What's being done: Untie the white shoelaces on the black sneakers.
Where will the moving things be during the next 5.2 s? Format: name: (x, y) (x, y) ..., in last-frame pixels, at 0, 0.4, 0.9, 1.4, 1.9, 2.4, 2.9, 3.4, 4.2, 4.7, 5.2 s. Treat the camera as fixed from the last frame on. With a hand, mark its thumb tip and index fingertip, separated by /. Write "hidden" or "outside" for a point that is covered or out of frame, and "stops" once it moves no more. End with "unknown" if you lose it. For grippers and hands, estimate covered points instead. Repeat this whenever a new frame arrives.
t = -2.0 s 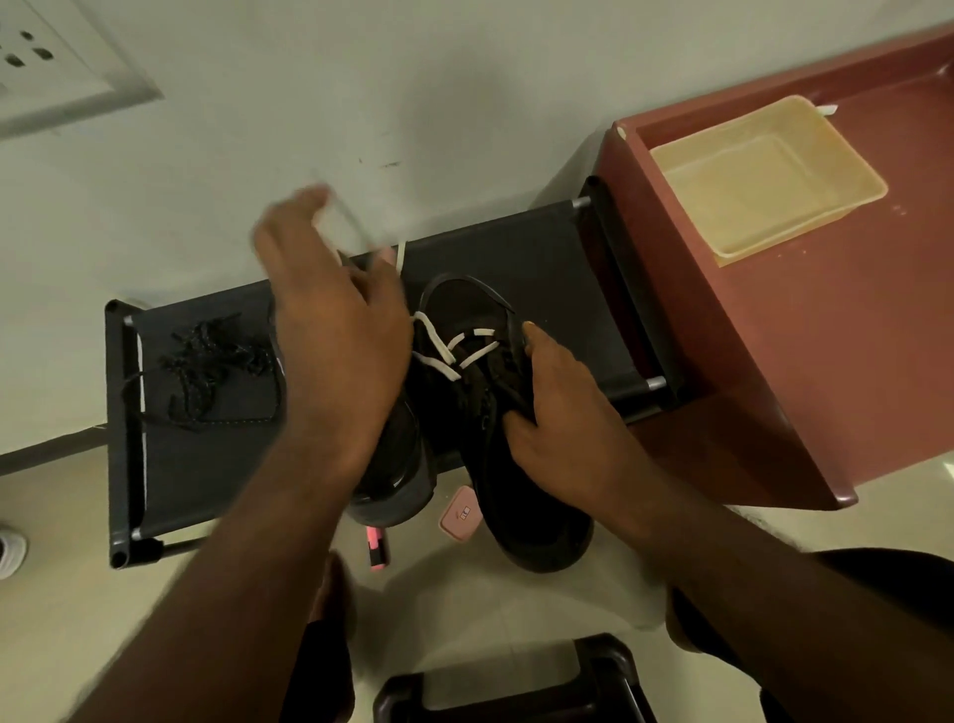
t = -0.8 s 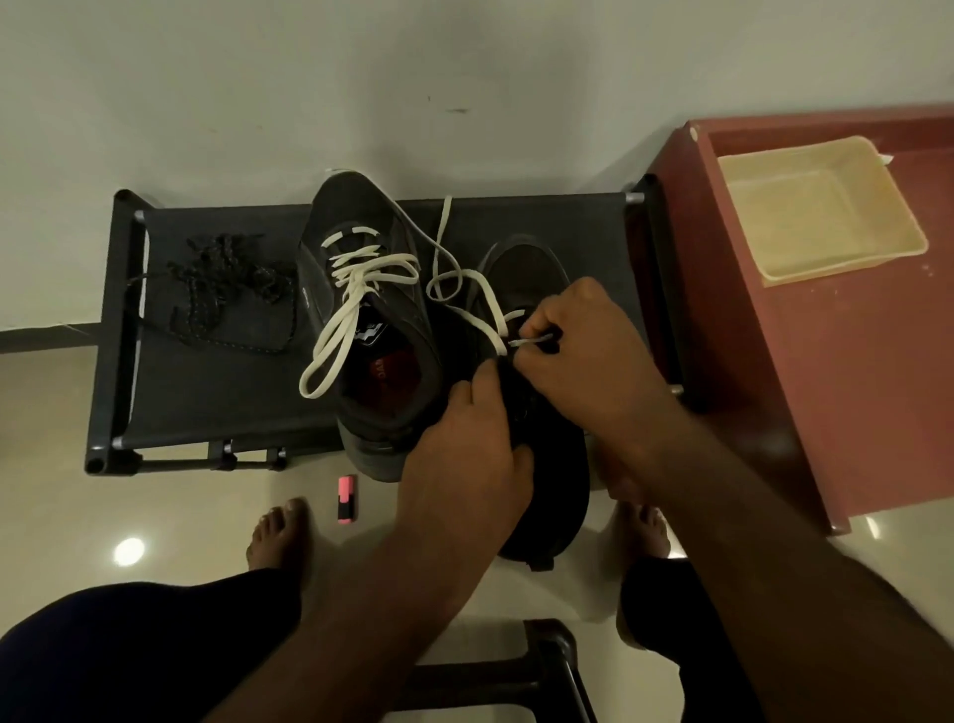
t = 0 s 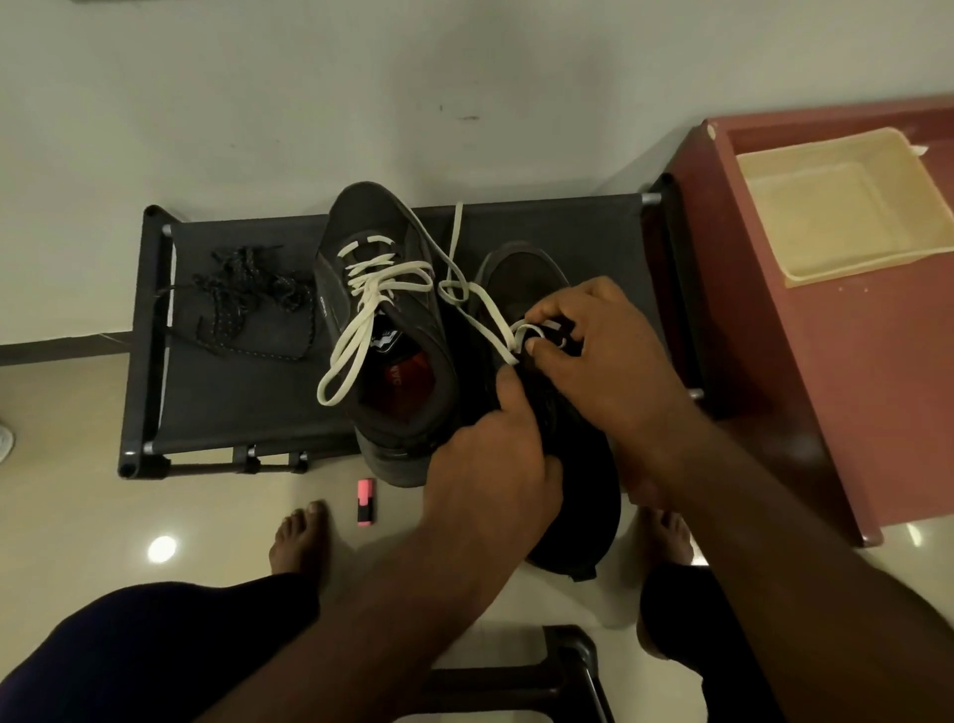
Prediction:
white shoelace: (492, 318) (501, 316) (501, 317) (518, 325) (527, 326) (502, 324) (528, 327) (546, 323) (540, 317) (558, 322) (554, 328)
right hand: (531, 337)/(524, 322) (620, 274)/(615, 259) (539, 319)/(543, 320) (607, 263)/(611, 243) (599, 278)/(584, 278) (539, 320)/(524, 319) (576, 296)/(563, 274) (613, 262)/(602, 253) (574, 273)/(575, 265) (592, 275)/(620, 243) (563, 348)/(602, 387)

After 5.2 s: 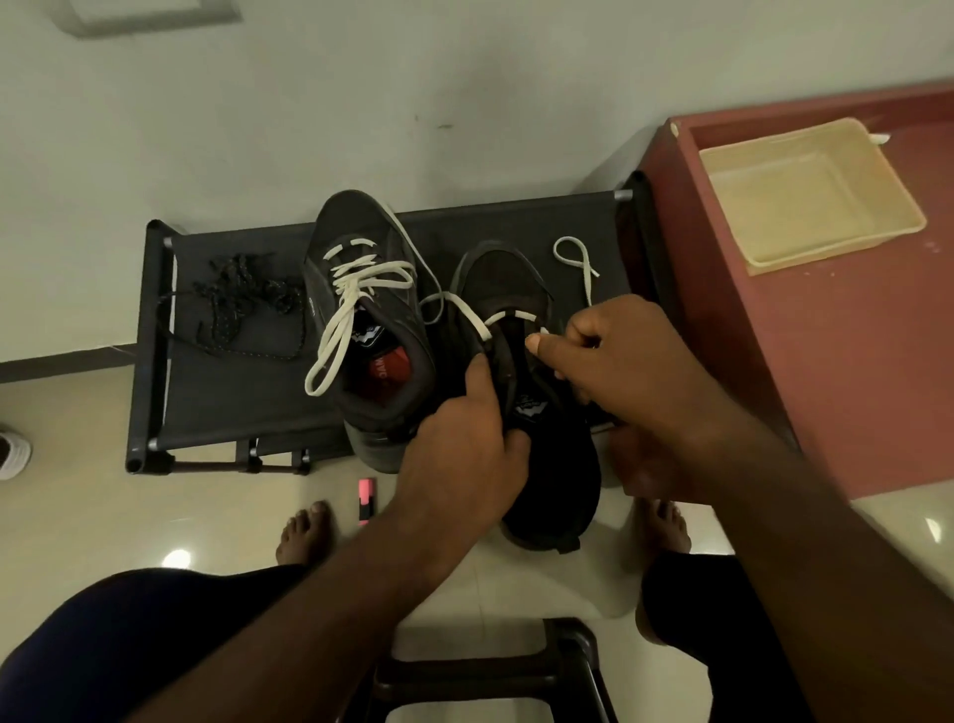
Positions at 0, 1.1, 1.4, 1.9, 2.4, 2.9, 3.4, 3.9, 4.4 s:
black sneaker: (526, 397) (527, 397) (534, 402) (542, 407) (541, 404) (541, 404) (541, 406) stops
left hand: (512, 424)/(484, 343) (531, 432)/(504, 361) (497, 333)/(509, 317) (516, 309)/(520, 306) (511, 288)/(522, 274) (496, 253)/(508, 254) (528, 282)/(525, 287) (522, 285)/(525, 291) (524, 295)/(530, 300)
right hand: (529, 335)/(569, 370) (514, 415)/(542, 315) (509, 424)/(541, 327) (514, 421)/(546, 322) (509, 414)/(545, 318) (509, 415)/(540, 317) stops

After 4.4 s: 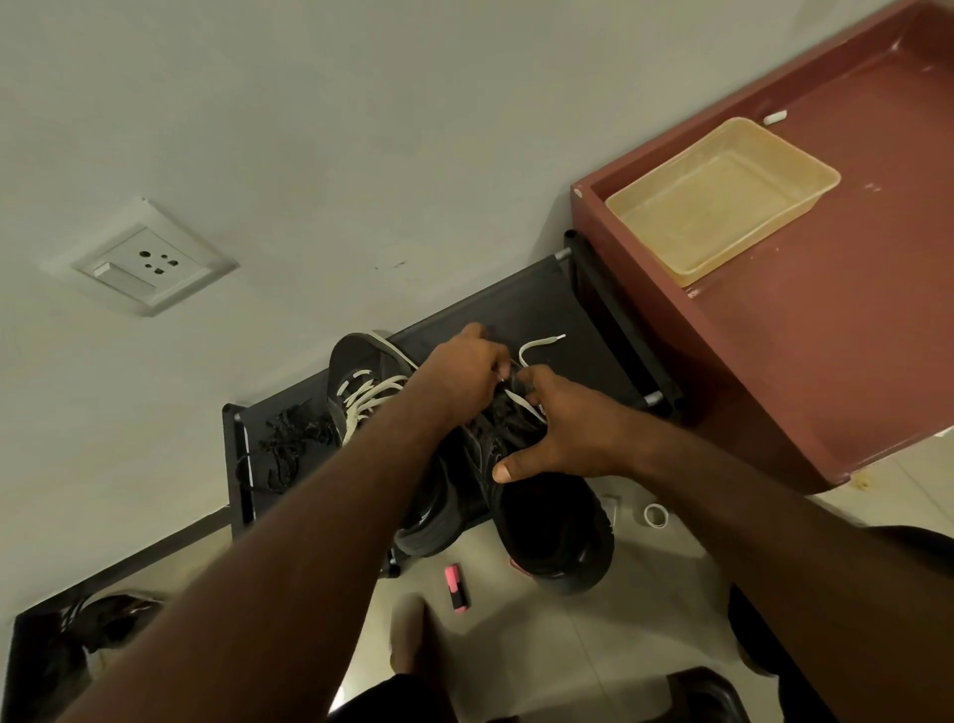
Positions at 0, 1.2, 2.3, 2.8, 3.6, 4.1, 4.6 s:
white shoelace: (514, 388) (508, 385) (511, 387) (496, 365) (471, 354) (468, 347) (492, 353)
left hand: (493, 371)/(502, 372) (490, 377)/(500, 369) (493, 376)/(504, 363) (470, 354)/(478, 349) (420, 323)/(428, 305) (486, 373)/(476, 382) (480, 382)/(488, 376)

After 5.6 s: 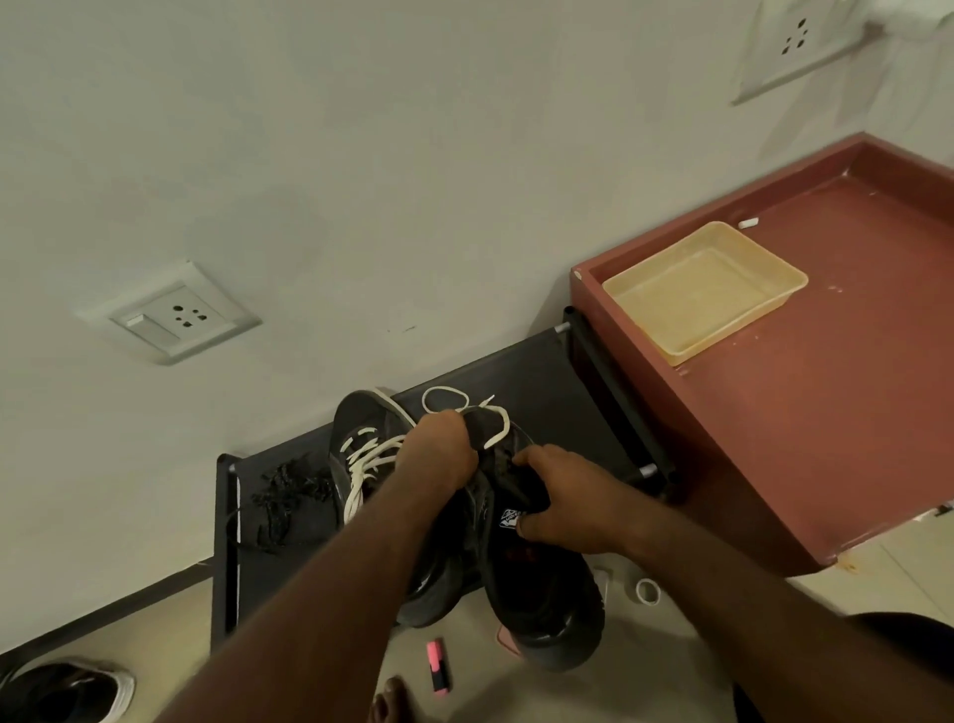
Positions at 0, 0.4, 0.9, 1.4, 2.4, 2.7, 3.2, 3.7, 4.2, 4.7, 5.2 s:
left hand: (466, 445)/(455, 442) (466, 433)/(455, 438) (463, 430)/(461, 440) (471, 425)/(447, 441) (468, 440)/(449, 448) (452, 375)/(455, 388) (455, 437)/(452, 445) (465, 443)/(452, 449) (456, 382)/(460, 388) (468, 408)/(462, 423) (478, 443)/(450, 440)

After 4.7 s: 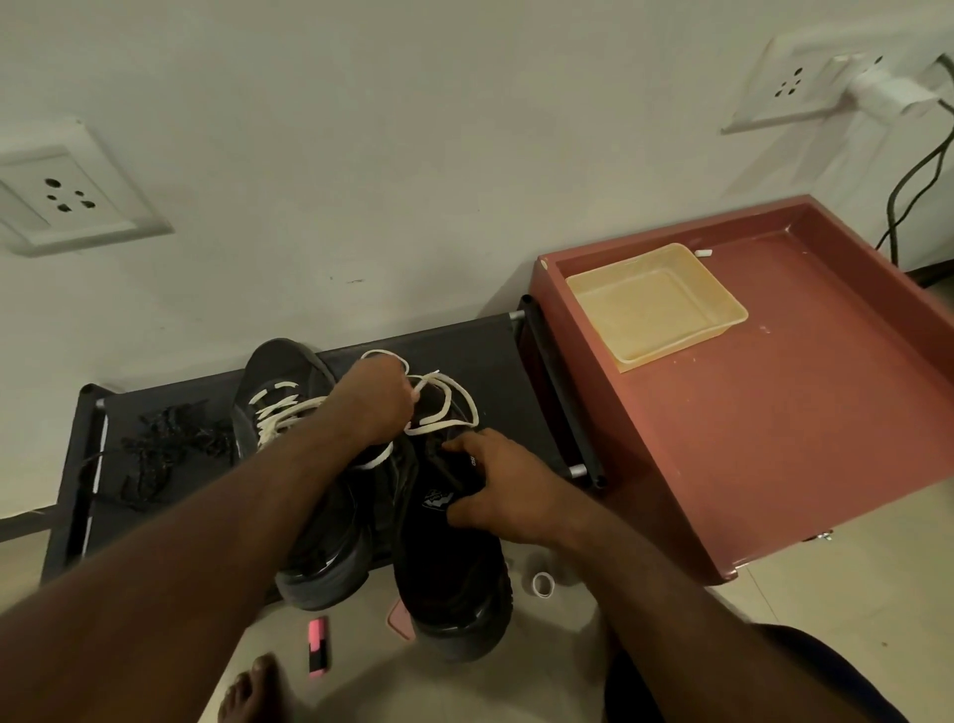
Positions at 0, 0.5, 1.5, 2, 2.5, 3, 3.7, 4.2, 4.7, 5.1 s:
black sneaker: (447, 522) (444, 522) (436, 542) (437, 538) (432, 502) (418, 502) (397, 565) (397, 565) (413, 488) (415, 498)
white shoelace: (435, 398) (420, 392) (401, 399) (402, 397) (426, 382) (433, 365) (542, 374) (479, 379) (468, 384) (461, 435)
left hand: (408, 380)/(398, 395) (411, 419)/(381, 411) (425, 522)/(426, 436) (414, 512)/(442, 451) (423, 467)/(427, 431) (391, 455)/(389, 440) (435, 254)/(497, 255) (449, 360)/(474, 354) (463, 429)/(470, 433) (450, 432)/(445, 416)
right hand: (442, 510)/(437, 440) (440, 509)/(437, 442) (430, 511)/(426, 469) (440, 430)/(424, 413) (457, 364)/(478, 413) (466, 281)/(533, 315) unknown

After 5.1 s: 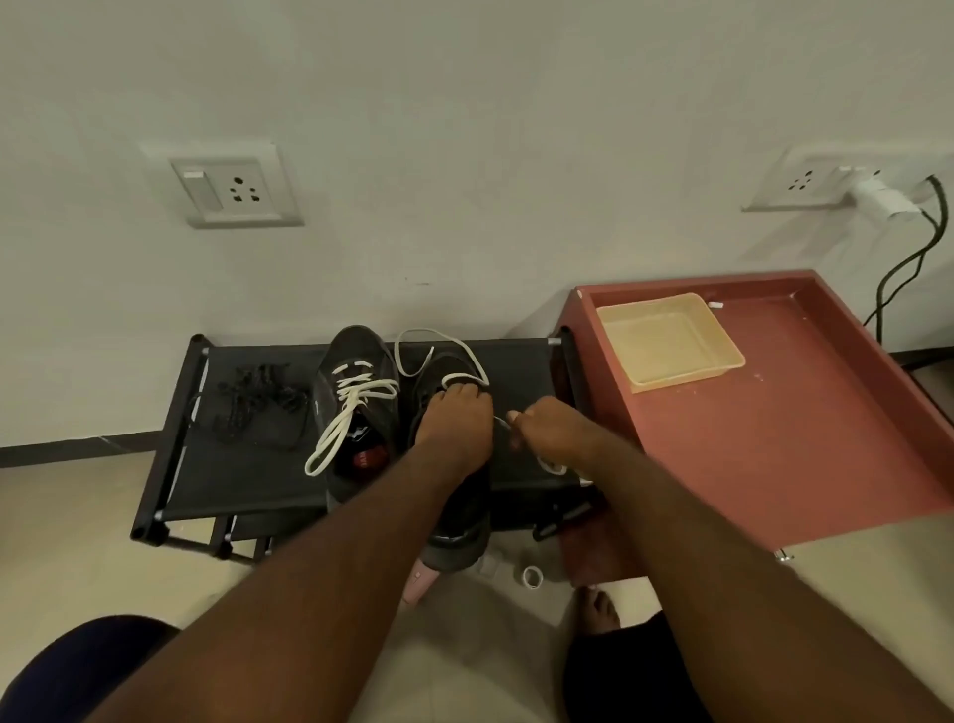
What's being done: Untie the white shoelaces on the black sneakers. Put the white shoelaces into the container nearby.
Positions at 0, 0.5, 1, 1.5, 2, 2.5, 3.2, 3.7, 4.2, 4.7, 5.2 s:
black sneaker: (456, 462) (454, 464) (455, 460) (453, 462) (452, 462) (460, 469) (460, 469) (460, 469) (460, 469) (429, 474) (420, 421)
white shoelace: (499, 419) (516, 376) (520, 357) (512, 416) (498, 401) (516, 438) (547, 446) (532, 404) (518, 386) stops
left hand: (488, 417)/(484, 404) (492, 419)/(484, 384) (492, 416)/(485, 385) (491, 421)/(480, 374) (486, 419)/(479, 386) (514, 351)/(538, 389) (520, 385)/(529, 425) (518, 396)/(509, 405) (449, 407)/(464, 417) (386, 502)/(382, 465) (377, 516)/(377, 484)
right hand: (507, 412)/(515, 448) (551, 308)/(546, 304) (553, 320)/(534, 317) (514, 366)/(511, 397) (497, 401)/(508, 428) (535, 381)/(538, 426) (551, 386)/(518, 415) (543, 389)/(531, 395) (531, 385)/(542, 381) (485, 465)/(483, 462) (480, 426)/(492, 412)

